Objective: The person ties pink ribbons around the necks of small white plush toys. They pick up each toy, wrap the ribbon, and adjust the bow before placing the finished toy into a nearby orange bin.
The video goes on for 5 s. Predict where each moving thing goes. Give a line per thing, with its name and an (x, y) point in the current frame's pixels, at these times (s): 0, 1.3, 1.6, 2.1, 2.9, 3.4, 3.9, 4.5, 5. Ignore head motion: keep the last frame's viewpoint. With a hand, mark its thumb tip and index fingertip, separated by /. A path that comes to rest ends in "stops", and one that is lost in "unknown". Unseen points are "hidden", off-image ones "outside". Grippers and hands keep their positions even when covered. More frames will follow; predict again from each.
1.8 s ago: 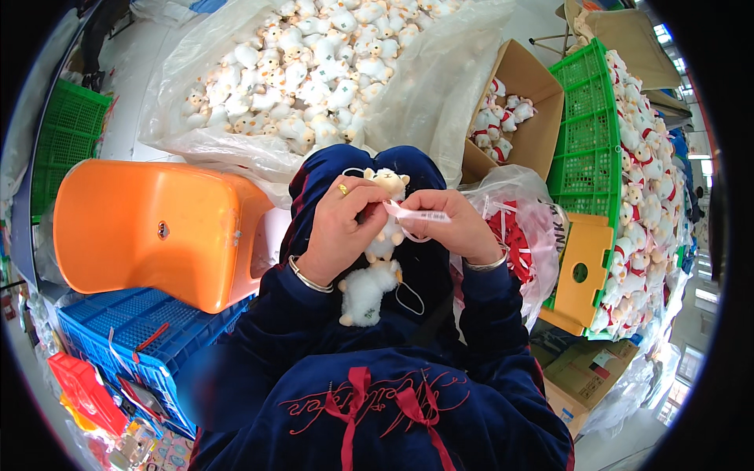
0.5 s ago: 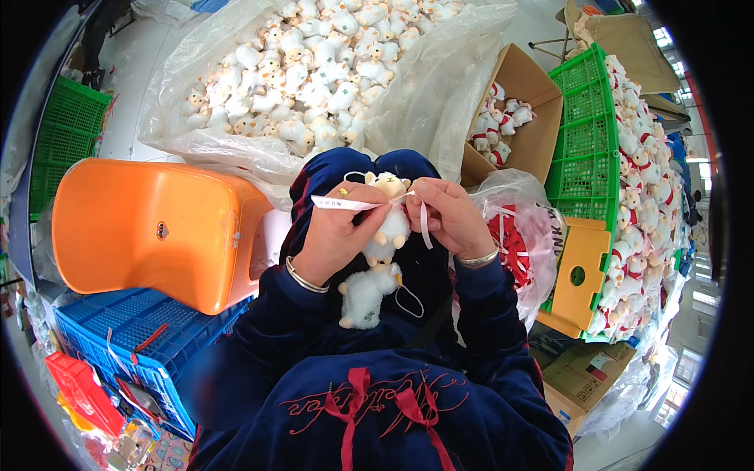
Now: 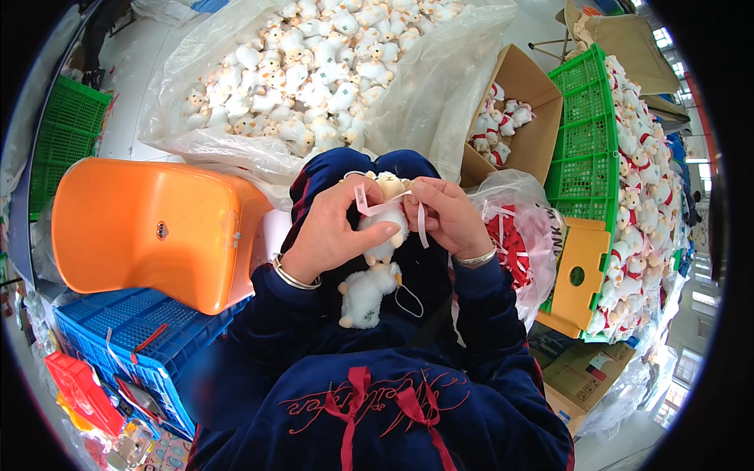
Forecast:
left hand: (381, 219)/(379, 207) (384, 215)/(384, 207) (384, 216)/(383, 210) (379, 221)/(381, 212) (369, 220)/(370, 213) (374, 233)/(385, 223) (385, 211)/(385, 211) (393, 213)/(395, 207) (389, 213)/(389, 208)
right hand: (416, 183)/(413, 203) (392, 207)/(385, 197) (406, 219)/(402, 213) (411, 206)/(420, 205) (398, 205)/(401, 197) (385, 210)/(387, 202) (395, 212)/(395, 204) (402, 202)/(400, 202) (408, 198)/(410, 202)

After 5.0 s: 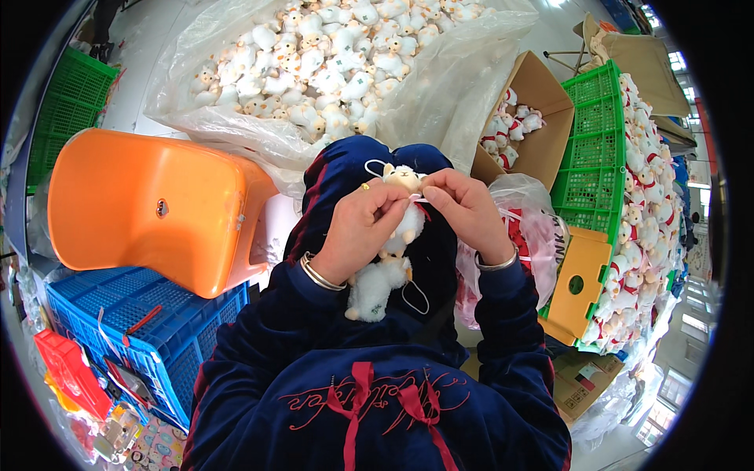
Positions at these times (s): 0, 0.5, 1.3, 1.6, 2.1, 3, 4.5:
red cape with pink ribbon: (416, 198) (421, 203) (420, 208) (421, 208) (421, 206) (402, 235) (410, 215)
right hand: (424, 193)/(424, 196) (440, 203)/(444, 207) (422, 222)/(427, 225) (424, 220)/(425, 224) (426, 208)/(428, 206) (420, 195)/(426, 198) (422, 209)/(424, 202)

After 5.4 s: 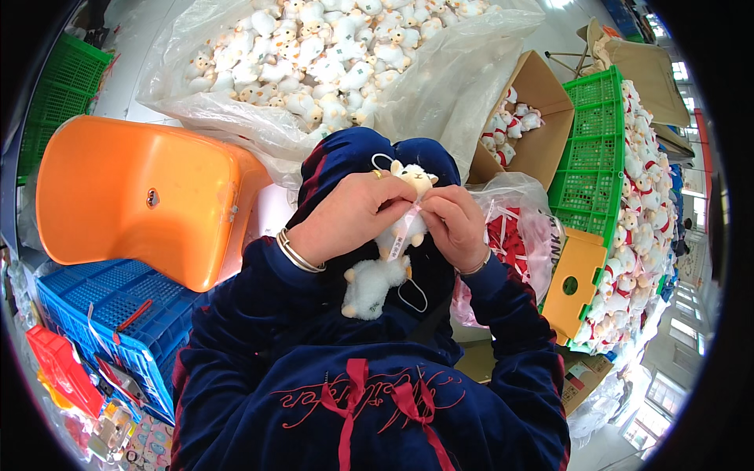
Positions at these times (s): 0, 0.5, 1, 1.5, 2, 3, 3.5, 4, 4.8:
white plush alpaca toy: (406, 211) (407, 212) (406, 211) (409, 210) (403, 211) (391, 218) (400, 212) stops
red cape with pink ribbon: (413, 208) (414, 207) (415, 205) (428, 207) (410, 208) (399, 224) (409, 216) (411, 213) (410, 220)
left hand: (408, 207)/(409, 200) (407, 210)/(405, 202) (400, 210)/(395, 203) (413, 201)/(393, 205) (400, 219)/(382, 211) (385, 232)/(378, 228) (386, 219)/(382, 216) (386, 213)/(382, 213) (396, 217)/(391, 211)
right hand: (419, 211)/(424, 204) (420, 208)/(425, 201) (430, 213)/(434, 205) (445, 200)/(432, 226) (426, 200)/(424, 201) (389, 233)/(403, 212) (423, 217)/(425, 207) (431, 201)/(427, 205) (411, 228)/(413, 219)

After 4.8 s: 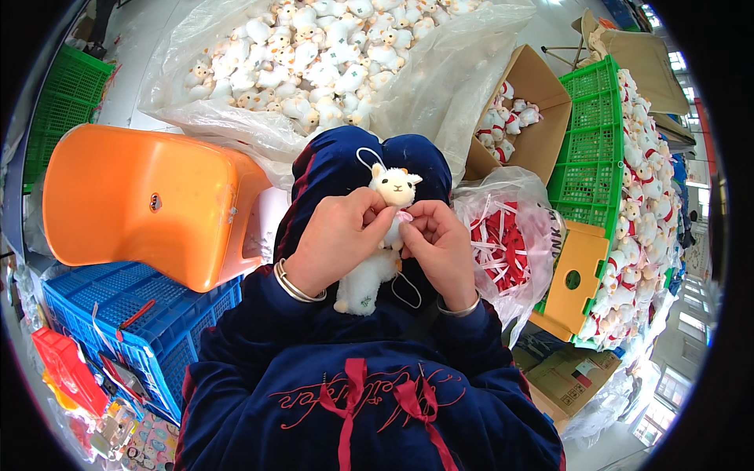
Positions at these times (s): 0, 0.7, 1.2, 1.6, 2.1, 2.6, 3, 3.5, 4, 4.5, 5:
red cape with pink ribbon: (402, 215) (398, 213) (401, 211) (396, 211) (389, 213) (388, 212) (392, 209) (402, 212) (404, 207) (397, 205) (388, 204)
left hand: (387, 212)/(382, 207) (388, 212)/(381, 218) (393, 214)/(381, 222) (390, 215)/(382, 221) (378, 208)/(376, 216) (388, 219)/(375, 219) (384, 213)/(376, 219) (397, 220)/(386, 223) (394, 215)/(380, 217) (392, 210)/(375, 210) (379, 205)/(371, 208)
right hand: (403, 223)/(405, 215) (409, 221)/(413, 214) (409, 210)/(409, 216) (405, 213)/(408, 212) (407, 209)/(407, 208) (402, 208)/(402, 209) (402, 211)/(405, 209) (416, 208)/(419, 211) (422, 213)/(421, 215) (404, 214)/(407, 212) (399, 204)/(400, 208)

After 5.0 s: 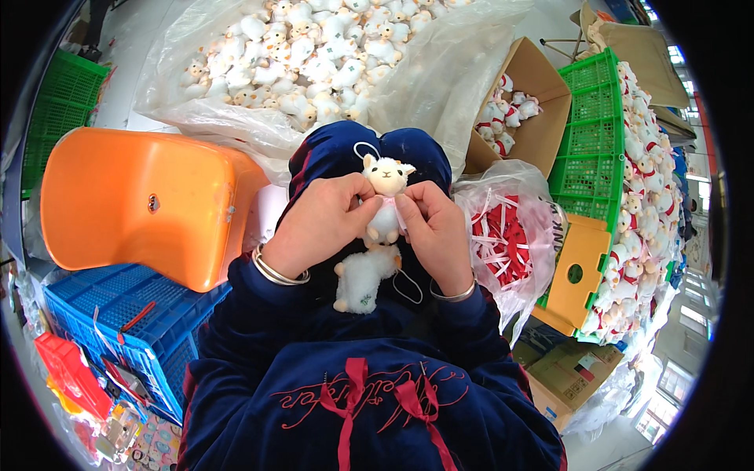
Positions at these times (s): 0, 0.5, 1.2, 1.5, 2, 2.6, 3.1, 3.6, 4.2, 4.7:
left hand: (378, 200)/(370, 203) (366, 200)/(363, 201) (370, 192)/(369, 204) (374, 194)/(371, 209) (380, 206)/(369, 215) (375, 231)/(361, 220) (371, 241)/(360, 227) (344, 250)/(338, 255) (374, 203)/(365, 209) (369, 196)/(368, 198)
right hand: (399, 199)/(400, 204) (388, 200)/(391, 201) (393, 194)/(395, 196) (390, 190)/(394, 196) (392, 194)/(394, 200) (433, 182)/(423, 194) (421, 183)/(420, 185) (418, 183)/(416, 183) (378, 200)/(397, 159) (383, 204)/(399, 152)

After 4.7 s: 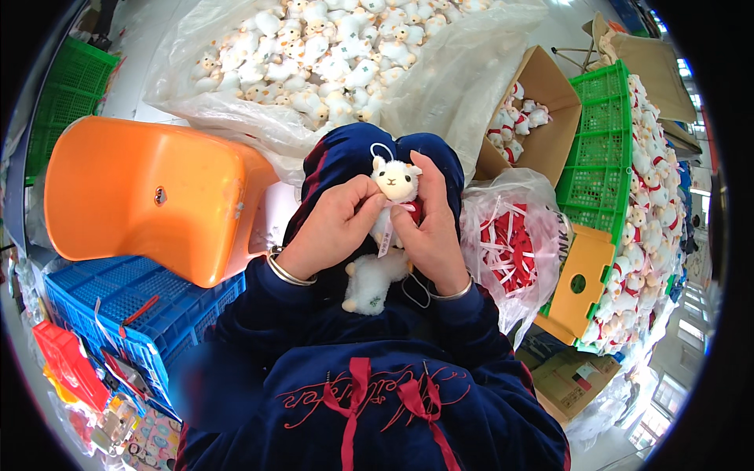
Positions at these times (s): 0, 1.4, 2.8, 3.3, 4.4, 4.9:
white plush alpaca toy: (395, 204) (547, 118) stops
white plush alpaca toy: (373, 280) (373, 280) (399, 288) (398, 289) stops
red cape with pink ribbon: hidden hidden (535, 250) (540, 218) (432, 215) (420, 215)
left hand: (383, 199)/(381, 201) (380, 228)/(375, 215) (396, 258)/(411, 251) (397, 249)/(410, 250) (432, 220)/(430, 225) (406, 229)/(415, 210)
right hand: (396, 209)/(414, 157) (536, 209)/(535, 199) (564, 242)/(553, 245) (578, 228)/(563, 229) (475, 221)/(485, 201) (439, 221)/(436, 209)

